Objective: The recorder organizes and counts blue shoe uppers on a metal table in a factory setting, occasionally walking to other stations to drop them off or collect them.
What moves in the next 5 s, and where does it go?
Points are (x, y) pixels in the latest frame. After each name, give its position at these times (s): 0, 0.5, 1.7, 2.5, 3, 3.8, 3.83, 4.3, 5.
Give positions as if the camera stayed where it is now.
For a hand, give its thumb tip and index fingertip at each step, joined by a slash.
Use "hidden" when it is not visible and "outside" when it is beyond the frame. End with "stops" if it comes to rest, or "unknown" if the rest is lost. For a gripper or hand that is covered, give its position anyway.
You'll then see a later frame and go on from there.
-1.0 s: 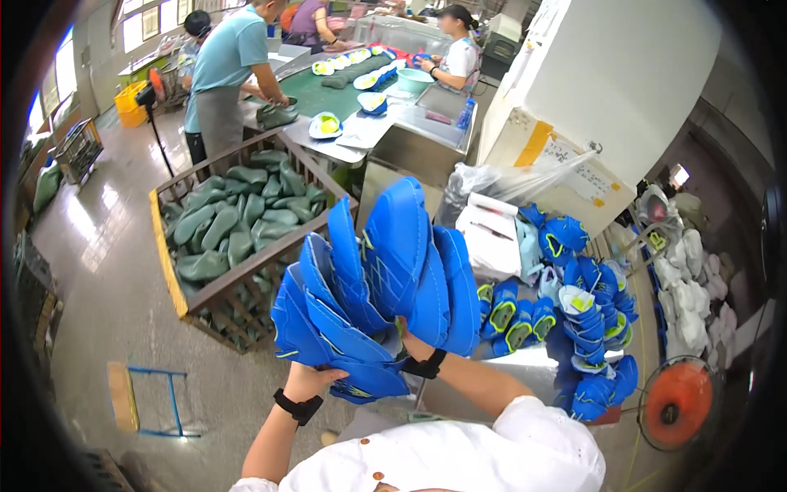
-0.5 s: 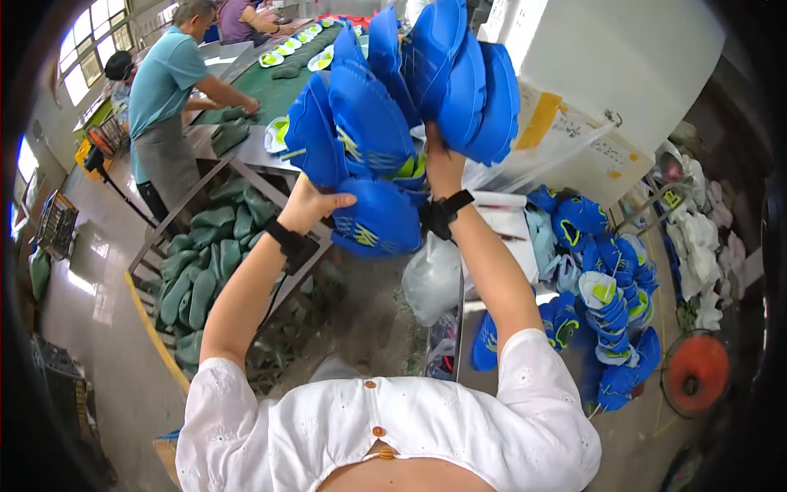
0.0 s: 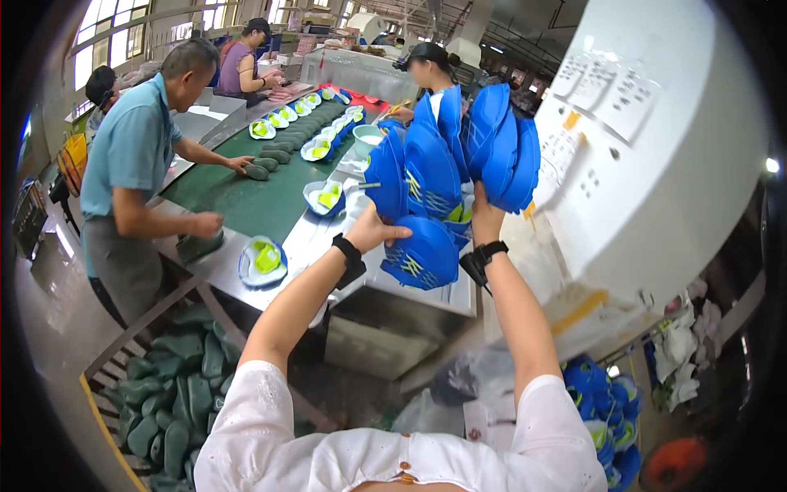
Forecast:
fanned bunch of blue shoe uppers: (443, 182) (403, 248) hidden (389, 241) stops
long tied stack of blue shoe uppers: (599, 448) (599, 448) (590, 458) (608, 482) hidden hidden hidden hidden hidden
left hand: (414, 235)/(407, 204) (376, 253)/(368, 238) (583, 426)/(589, 419) (632, 455)/(630, 456) unknown
right hand: (482, 186)/(480, 192) (449, 245)/(449, 242) outside outside outside unknown

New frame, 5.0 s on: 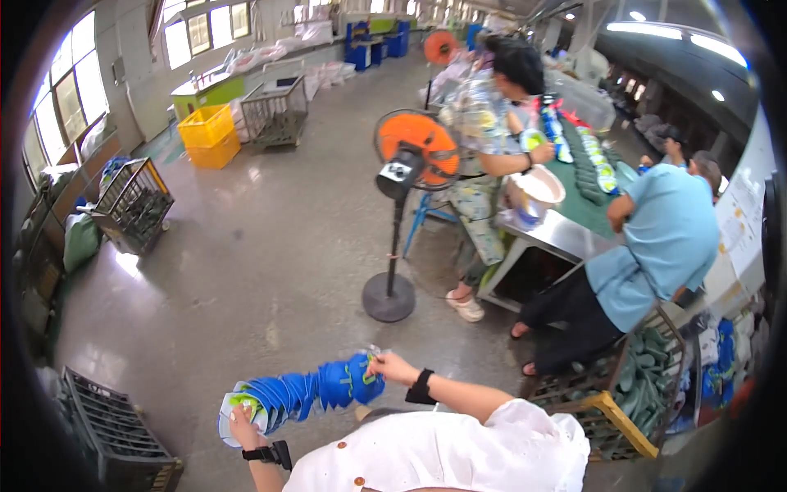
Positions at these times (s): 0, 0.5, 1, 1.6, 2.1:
long tied stack of blue shoe uppers: (305, 394) (244, 267) (304, 139) (419, 66) (440, 94)
left hand: (232, 408)/(240, 405) (213, 257)/(217, 263) (285, 131)/(286, 135) (411, 58)/(413, 62) (451, 76)/(449, 78)
right hand: (366, 365)/(366, 375) (267, 241)/(270, 247) (332, 142)/(328, 147) (430, 77)/(428, 80) (433, 104)/(434, 107)

